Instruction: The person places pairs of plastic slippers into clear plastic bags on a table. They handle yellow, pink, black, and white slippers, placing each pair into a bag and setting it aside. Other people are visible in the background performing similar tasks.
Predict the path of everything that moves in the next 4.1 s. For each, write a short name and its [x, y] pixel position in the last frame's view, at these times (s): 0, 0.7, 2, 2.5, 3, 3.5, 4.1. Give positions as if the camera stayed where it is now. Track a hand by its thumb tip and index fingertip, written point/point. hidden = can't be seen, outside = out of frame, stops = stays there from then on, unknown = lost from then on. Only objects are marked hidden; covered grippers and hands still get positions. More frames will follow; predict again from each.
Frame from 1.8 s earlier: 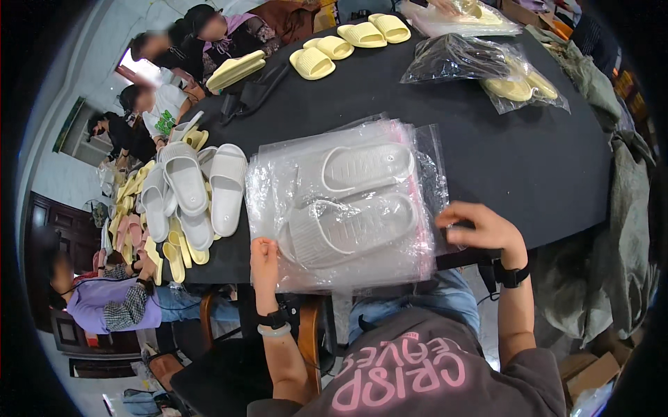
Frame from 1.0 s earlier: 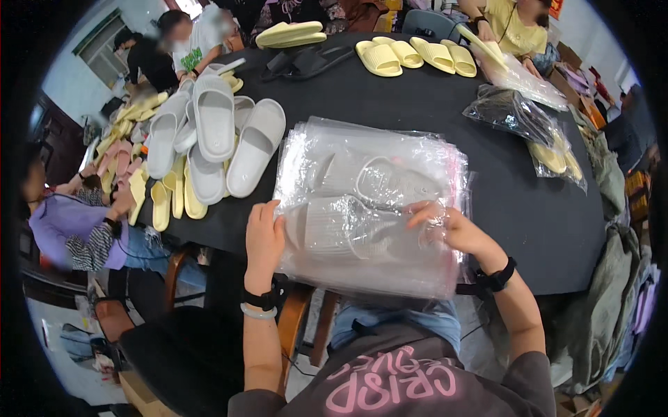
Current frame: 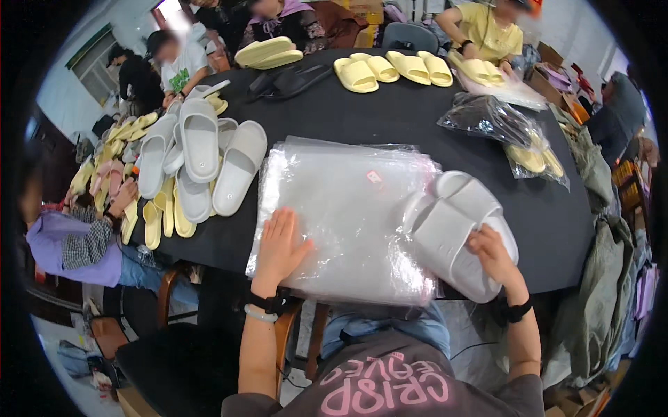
pair of light grey slippers: [461, 235] [352, 221] [188, 142] [205, 117] [191, 121] [189, 127] [189, 127]
left hand: [306, 242]/[290, 211] [296, 252]/[289, 222] [174, 141]/[171, 135] [223, 151]/[208, 130] [189, 150]/[172, 139] [245, 192]/[232, 165] [233, 194]/[224, 175]
right hand: [472, 246]/[468, 239] [344, 239]/[348, 209] [397, 273]/[402, 246] [401, 272]/[405, 246] [397, 272]/[401, 247] [395, 271]/[400, 248] [390, 274]/[394, 249]

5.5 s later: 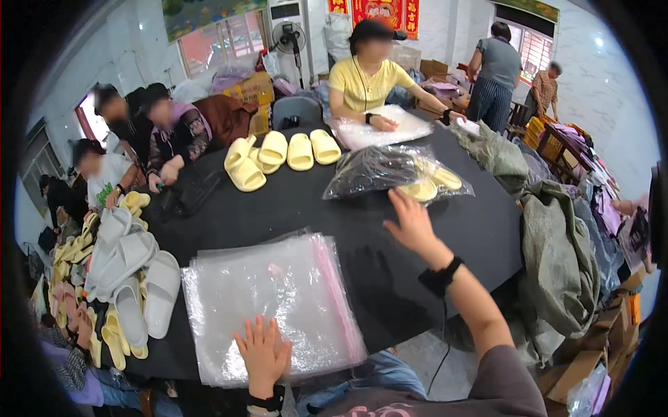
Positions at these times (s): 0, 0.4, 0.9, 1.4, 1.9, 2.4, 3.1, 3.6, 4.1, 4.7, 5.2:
pair of black slippers: [376, 170] [366, 171] [249, 275] [258, 317] [261, 317] [261, 317] [261, 317] [261, 317] [255, 314] [280, 315] [383, 298]
clear plastic bag with red label: [374, 172] [364, 172] [253, 281] [260, 321] [269, 319] [270, 320] [275, 317] [262, 322] [259, 322] [265, 324] [270, 317]
left hand: [289, 344]/[272, 322] [291, 343]/[273, 319] [297, 346]/[279, 328] [271, 356]/[261, 338] [204, 362]/[193, 350] [216, 357]/[210, 343] [204, 336]/[196, 322] [218, 335]/[213, 320] [223, 335]/[215, 319] [230, 334]/[222, 319] [244, 332]/[217, 319]
right hand: [387, 224]/[393, 192] [382, 188]/[383, 186] [327, 289]/[309, 284] [317, 358]/[298, 338] [334, 345]/[336, 318] [337, 335]/[340, 327] [342, 319]/[340, 304] [325, 310]/[336, 306] [309, 321]/[295, 315] [301, 323]/[288, 318] [408, 301]/[404, 287]

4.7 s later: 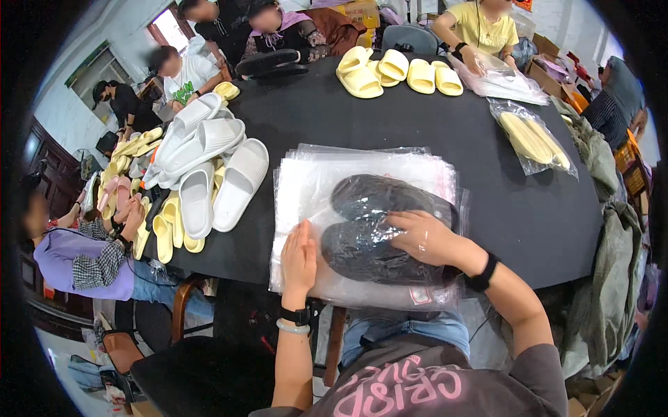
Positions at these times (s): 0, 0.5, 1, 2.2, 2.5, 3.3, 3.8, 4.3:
pair of black slippers: [386, 229] [503, 241] [385, 229] [313, 170] [184, 148] [210, 149] stops
left hand: [313, 240]/[305, 222] [326, 242]/[300, 221] [312, 249]/[300, 220] [276, 196]/[269, 187] [180, 146]/[174, 138] [267, 216]/[252, 201] [299, 237]/[286, 206] [303, 239]/[290, 210]
right hand: [398, 244]/[386, 236] [512, 254]/[513, 239] [361, 246]/[361, 218] [420, 268]/[421, 243] [420, 267]/[422, 241] [429, 264]/[438, 233] [422, 261]/[439, 225] [417, 265]/[427, 237]

